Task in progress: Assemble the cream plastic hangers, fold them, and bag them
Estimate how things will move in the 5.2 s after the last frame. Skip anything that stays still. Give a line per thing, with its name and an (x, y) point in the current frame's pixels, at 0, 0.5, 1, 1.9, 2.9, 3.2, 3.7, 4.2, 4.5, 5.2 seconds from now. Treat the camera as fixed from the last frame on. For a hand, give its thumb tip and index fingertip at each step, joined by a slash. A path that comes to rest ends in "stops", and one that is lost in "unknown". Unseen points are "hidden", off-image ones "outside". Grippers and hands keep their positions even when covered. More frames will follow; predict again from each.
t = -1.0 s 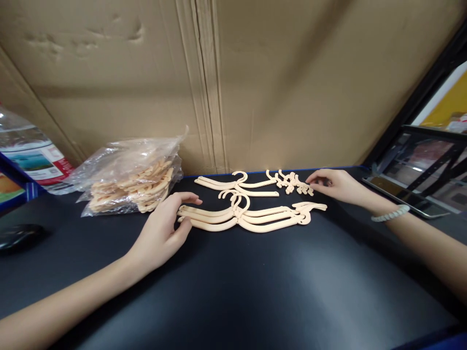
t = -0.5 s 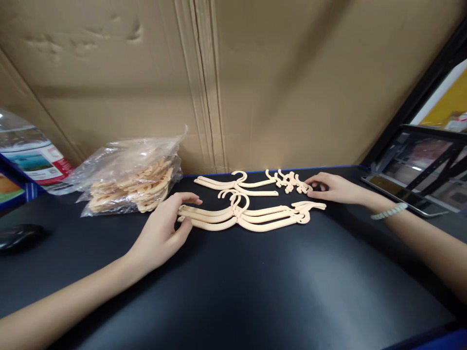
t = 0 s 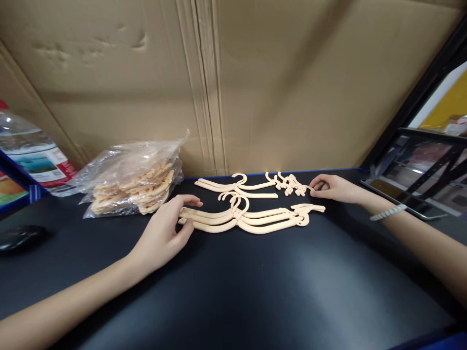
cream plastic hanger: (238, 193) (238, 193) (236, 193) (226, 193) (230, 198) (232, 202) (229, 200) (232, 203) (231, 200) (227, 193)
cream hanger extension arm: (306, 188) (313, 183) (316, 158) (327, 170) (301, 184) (300, 186) (301, 179) (293, 185) (295, 183) (300, 181)
left hand: (192, 218)/(199, 204) (191, 213)/(199, 200) (208, 192)/(215, 187) (207, 216)/(210, 207) (207, 216)/(213, 209) stops
right hand: (309, 192)/(310, 190) (315, 188)/(320, 192) (321, 167)/(326, 168) (299, 180)/(306, 183) (294, 202)/(295, 202) (291, 205)/(297, 205) (293, 194)/(288, 198) (289, 200)/(292, 203) (284, 199)/(289, 199) (285, 199)/(292, 201)

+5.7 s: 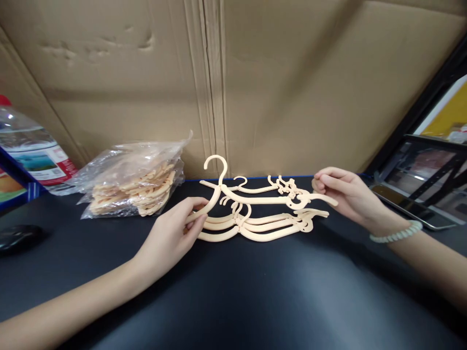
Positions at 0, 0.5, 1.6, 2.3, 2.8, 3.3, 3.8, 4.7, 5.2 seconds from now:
cream plastic hanger: (222, 190) (239, 211) (243, 227) stops
cream plastic hanger: (240, 189) (240, 189) (240, 189) (240, 189) (240, 189) (240, 189) (240, 189) (239, 188) (241, 179)
cream hanger extension arm: (310, 198) (324, 232) (319, 228) stops
cream hanger extension arm: hidden hidden (304, 195) (304, 195) (304, 195) (304, 195) (304, 195) (309, 193) (318, 176)
left hand: (207, 215)/(209, 207) (213, 232)/(216, 233) (213, 239)/(217, 235) (220, 264)/(209, 281) (219, 265)/(208, 280) (220, 265)/(209, 280) (216, 247)/(208, 263) (224, 192)/(224, 188) (220, 177)/(220, 179)
right hand: (318, 179)/(315, 181) (315, 231)/(311, 229) (306, 212)/(307, 212) (308, 191)/(311, 197) (310, 187)/(313, 194) (307, 193)/(307, 196) (307, 195)/(309, 197) (306, 192)/(308, 194) (315, 181)/(315, 179)

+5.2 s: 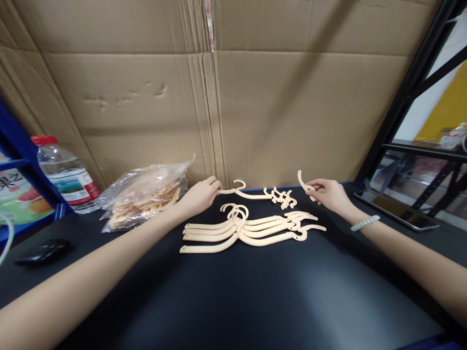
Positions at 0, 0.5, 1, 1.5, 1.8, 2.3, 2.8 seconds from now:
cream plastic hanger: (238, 192) (233, 202) (234, 222) (235, 220) (234, 219) (220, 199) (242, 247)
cream hanger extension arm: (306, 186) (317, 182) (293, 201) (291, 203) (291, 201) (300, 196) (306, 238)
left hand: (219, 191)/(220, 193) (213, 222)/(212, 219) (215, 237)/(221, 230) (215, 237)/(223, 230) (213, 236)/(221, 229) (208, 226)/(211, 215) (217, 259)/(219, 268)
right hand: (305, 191)/(305, 189) (293, 196)/(294, 195) (287, 214)/(287, 217) (288, 216)/(292, 219) (282, 213)/(290, 216) (291, 197)/(284, 198) (311, 234)/(310, 234)

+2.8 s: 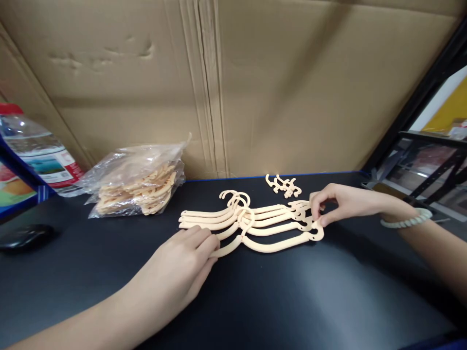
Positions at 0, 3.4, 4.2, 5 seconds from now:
cream plastic hanger: (243, 238) (233, 219) stops
cream hanger extension arm: (317, 231) (302, 216) stops
pile of cream hanger extension arms: (283, 186) (283, 186) (278, 180) (269, 181)
right hand: (318, 226)/(316, 225) (299, 188)/(298, 189) (290, 187)/(285, 190) (272, 179)/(270, 174)

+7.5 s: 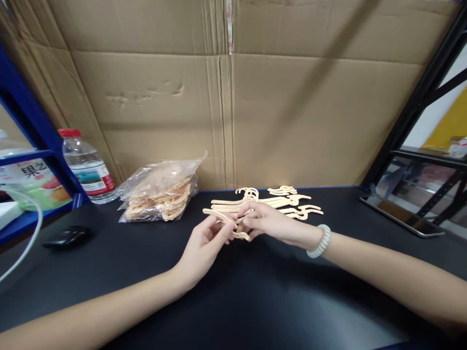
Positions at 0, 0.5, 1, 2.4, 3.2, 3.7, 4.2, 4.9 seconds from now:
cream plastic hanger: (251, 216) (256, 217) (280, 211) (276, 222) (275, 225) (274, 219) (281, 201) (261, 232)
cream hanger extension arm: (309, 213) (304, 209) (320, 217) (313, 215) (315, 218) (324, 227) (332, 227) (321, 228)
cream hanger extension arm: (225, 220) (204, 215) (199, 223) (209, 217) (208, 217) (199, 220) (202, 229) (183, 262)
left hand: (237, 223)/(237, 227) (222, 221)/(210, 216) (224, 225)/(219, 223) (223, 229)/(217, 232) (226, 229)/(215, 232) (226, 229)/(213, 233) (238, 257)/(234, 273) (251, 303)/(256, 268)
right hand: (242, 224)/(237, 221) (267, 222)/(270, 225) (281, 216)/(279, 213) (283, 226)/(274, 223) (282, 229)/(271, 226) (281, 228)/(277, 221) (282, 213)/(282, 205) (273, 236)/(266, 234)

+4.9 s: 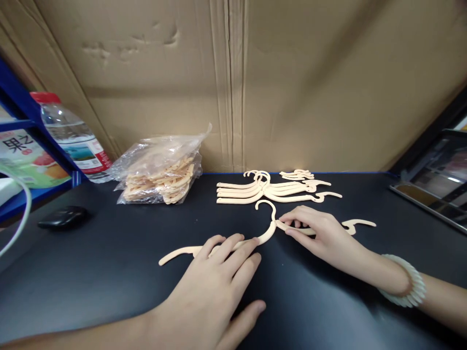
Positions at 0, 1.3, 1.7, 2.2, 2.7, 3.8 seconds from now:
cream hanger extension arm: (184, 252) (189, 226) stops
left hand: (264, 306)/(268, 264) (255, 302)/(270, 262) (254, 302)/(268, 260) unknown
right hand: (288, 227)/(280, 224) (291, 226)/(284, 227) (299, 244)/(266, 242) outside outside (310, 197)/(305, 198)

